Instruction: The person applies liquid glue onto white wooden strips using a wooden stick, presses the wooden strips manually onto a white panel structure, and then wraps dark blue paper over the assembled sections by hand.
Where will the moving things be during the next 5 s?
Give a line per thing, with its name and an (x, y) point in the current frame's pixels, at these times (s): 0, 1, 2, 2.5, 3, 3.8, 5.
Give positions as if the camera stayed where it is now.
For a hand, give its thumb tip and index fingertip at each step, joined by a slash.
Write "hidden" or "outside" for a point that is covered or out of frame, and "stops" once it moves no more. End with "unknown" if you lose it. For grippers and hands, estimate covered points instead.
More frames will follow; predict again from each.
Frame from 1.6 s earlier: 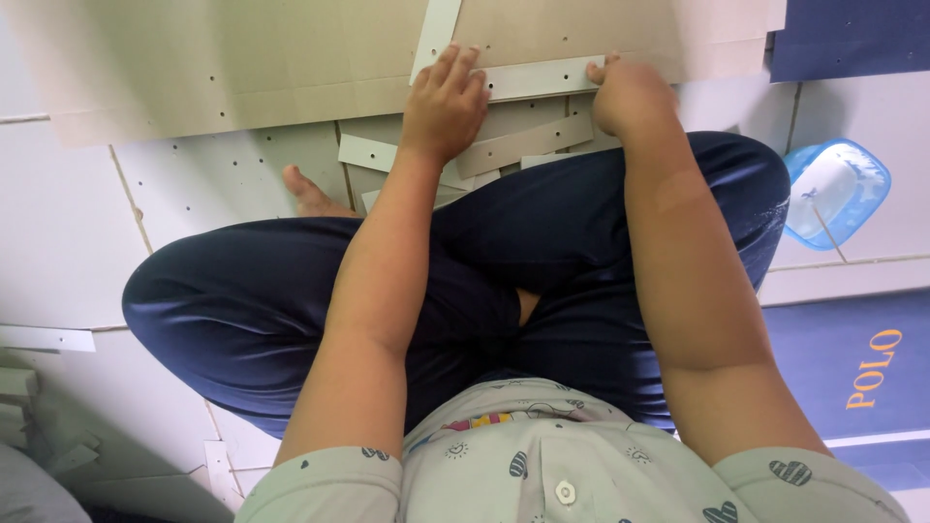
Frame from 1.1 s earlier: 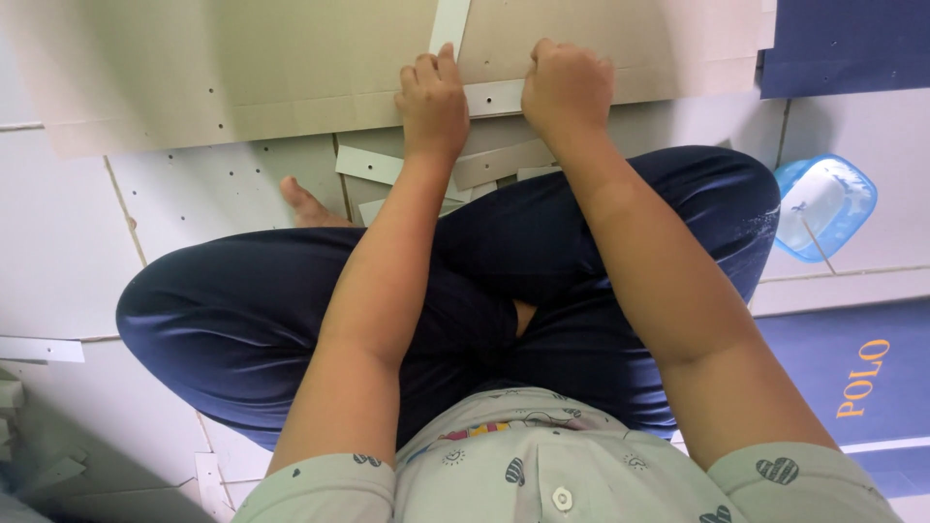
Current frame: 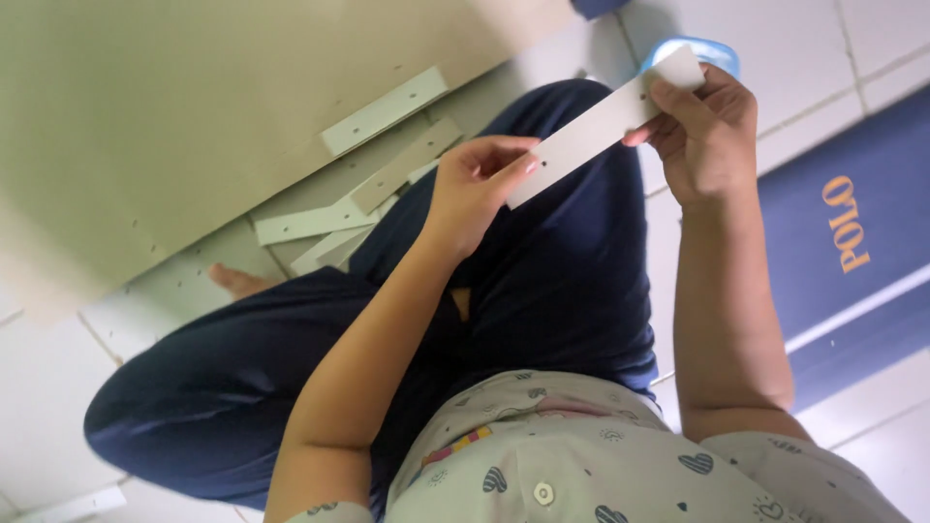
white strip with two holes: (599, 128) (669, 63) (642, 104) (625, 148) (621, 149) (624, 150) (615, 146)
thin wooden glue stick: hidden (723, 111) (744, 100) (687, 146) (693, 134) (686, 134) (593, 199)
left hand: (535, 159)/(540, 146) (596, 114)/(586, 90) (575, 147)/(562, 121) (567, 183)/(559, 161) stops
right hand: (653, 85)/(654, 82) (763, 116)/(758, 113) (806, 107)/(801, 117) (748, 142)/(749, 142) (745, 125)/(745, 137) (769, 89)/(760, 105) (578, 243)/(583, 248)

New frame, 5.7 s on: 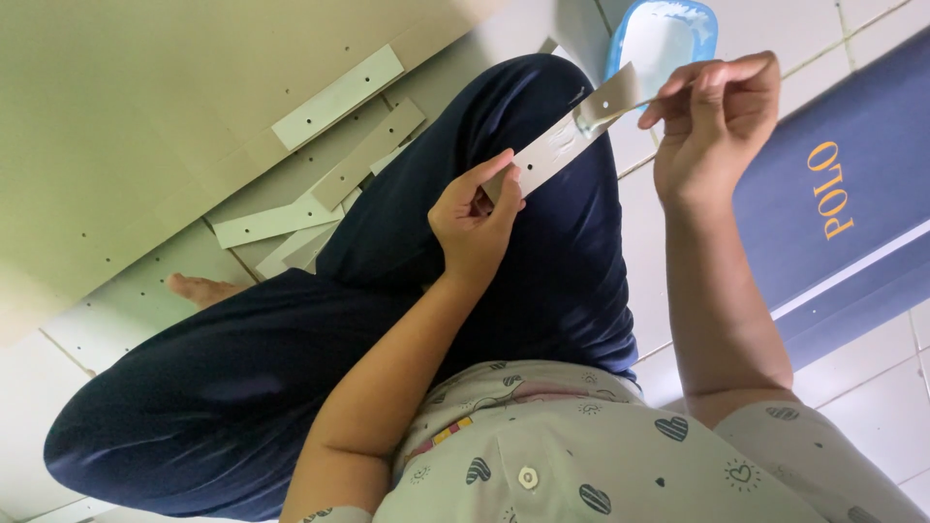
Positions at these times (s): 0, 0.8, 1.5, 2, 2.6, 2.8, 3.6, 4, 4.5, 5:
thin wooden glue stick: (635, 106) (639, 95) (635, 98) (651, 100) (611, 136) (633, 130) (608, 147) (623, 135) (606, 119) (574, 150)
right hand: (716, 67)/(714, 87) (723, 47)/(720, 65) (709, 50)/(704, 70) (711, 61)/(711, 80) (682, 85)/(682, 105) (698, 93)/(702, 106) (678, 107)/(679, 120) (676, 108)/(681, 117) (669, 84)/(683, 93) (620, 124)/(628, 128)

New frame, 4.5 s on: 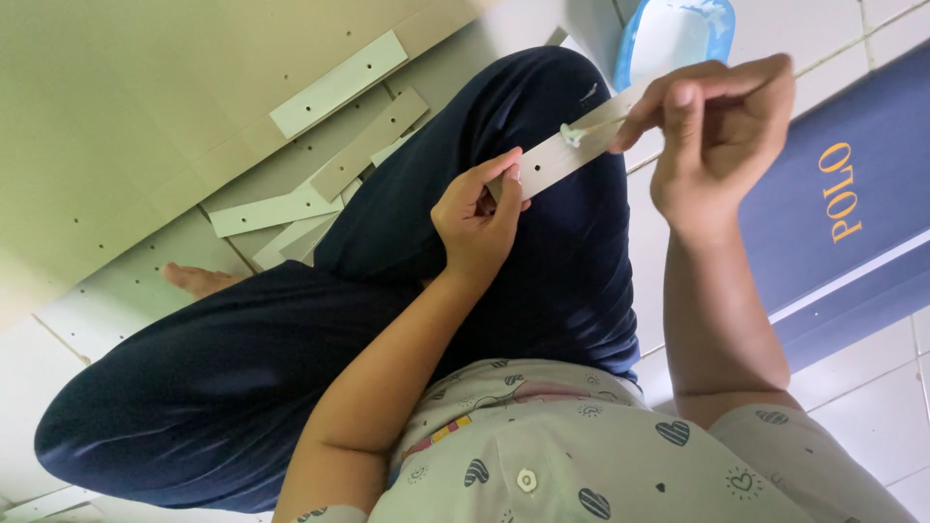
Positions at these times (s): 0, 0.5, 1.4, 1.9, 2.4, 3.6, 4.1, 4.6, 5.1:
thin wooden glue stick: (619, 119) (585, 152) (618, 130) (648, 98) (661, 103) (652, 128) (642, 107) (662, 85) (689, 71)
right hand: (689, 84)/(702, 94) (635, 126)/(642, 130) (670, 106)/(677, 114) (735, 41)/(732, 66) (750, 56)/(743, 78) (733, 86)/(731, 107) (728, 63)/(725, 87) (752, 38)/(747, 66) (780, 22)/(778, 46)

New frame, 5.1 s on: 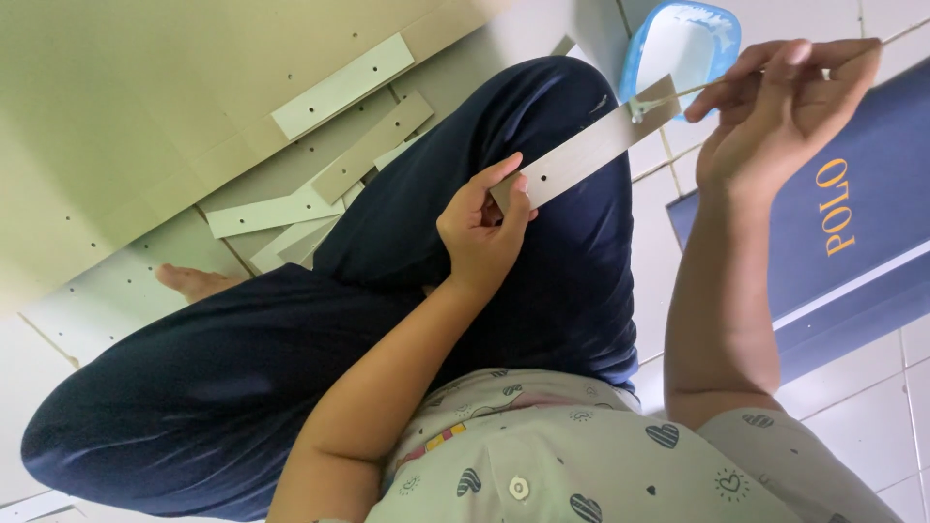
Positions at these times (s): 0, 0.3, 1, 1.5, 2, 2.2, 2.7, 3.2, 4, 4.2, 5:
thin wooden glue stick: (700, 87) (597, 147) (668, 129) (654, 138) (607, 121) (691, 82) (652, 98) (660, 102) (609, 150) (657, 134) (671, 102)
right hand: (796, 43)/(791, 66) (673, 90)/(674, 105) (739, 94)/(746, 110) (719, 101)/(728, 116) (683, 56)/(691, 77) (790, 24)/(784, 51) (737, 45)/(738, 68) (749, 52)/(748, 74) (693, 98)/(693, 116) (741, 93)/(734, 115) (754, 59)/(748, 78)

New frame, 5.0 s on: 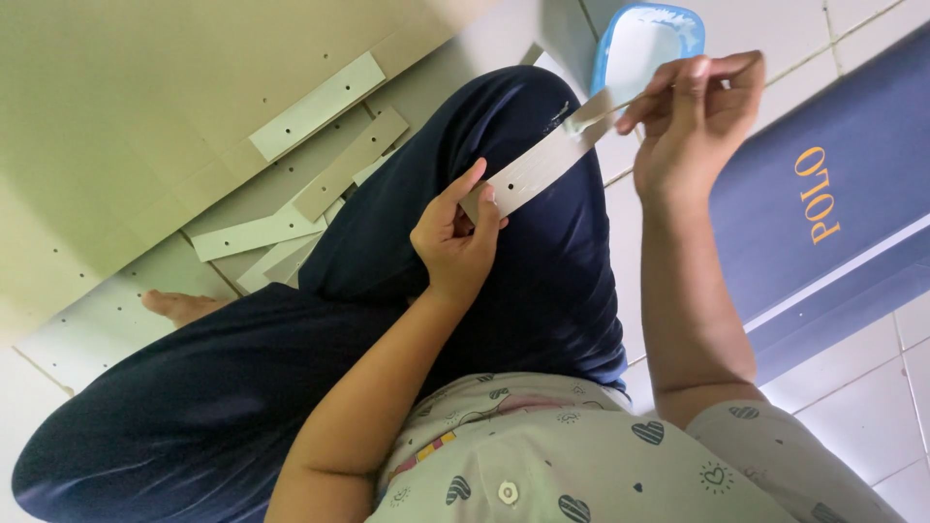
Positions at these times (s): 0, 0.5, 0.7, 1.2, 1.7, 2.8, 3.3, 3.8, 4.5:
white strip with two holes: (546, 160) (549, 153) (545, 158) (544, 156) (550, 156) (711, 59) (689, 74) (268, 182) outside
thin wooden glue stick: (628, 103) (659, 83) (583, 121) (635, 112) (655, 111) (698, 70) hidden hidden hidden
left hand: (489, 192)/(480, 168) (485, 192)/(478, 170) (486, 193)/(479, 170) (487, 192)/(478, 168) (487, 191)/(479, 169) (632, 102)/(639, 73) (590, 101)/(595, 76) (154, 288)/(186, 281) outside
right hand: (701, 58)/(700, 76) (747, 34)/(740, 58) (653, 64)/(657, 84) (709, 72)/(708, 91) (737, 70)/(730, 93) (718, 91)/(719, 87) (774, 78)/(844, 44) (405, 109)/(407, 107) (7, 311)/outside

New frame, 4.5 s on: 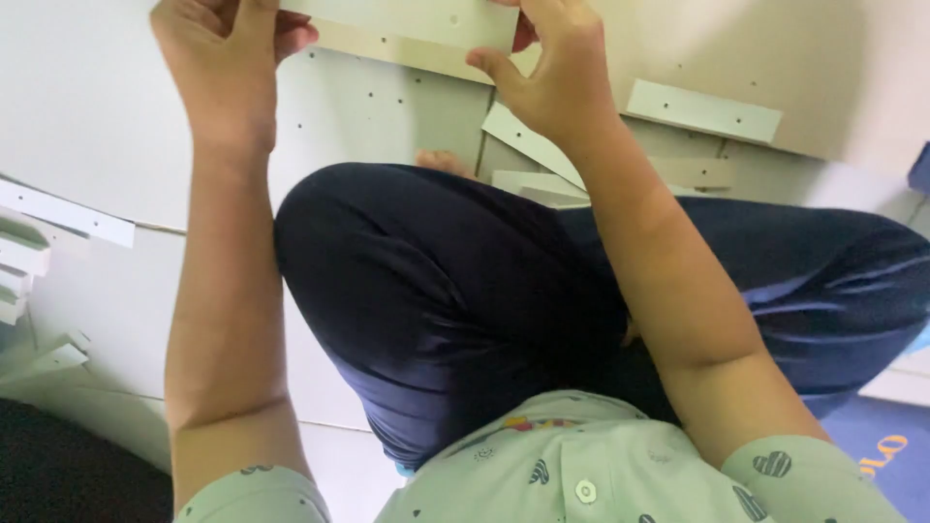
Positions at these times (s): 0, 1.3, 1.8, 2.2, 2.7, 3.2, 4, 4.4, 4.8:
white strip with two holes: (400, 15) (420, 40) (423, 40) (422, 41) (420, 43) (423, 42) (424, 57) (430, 64) (431, 63)
left hand: outside (345, 14)/(343, 8) (349, 13)/(348, 9) (348, 14)/(346, 14) (348, 18)/(346, 22) (401, 16)/outside (319, 18)/(273, 10) (373, 32)/(290, 10) (367, 51)/outside
right hand: (467, 53)/(507, 30) (468, 71)/(484, 44) (468, 74)/(486, 41) (470, 70)/(485, 46) (469, 70)/(484, 46) (472, 72)/(481, 36) (474, 93)/(492, 60) (471, 90)/(485, 61) (475, 93)/(486, 64)

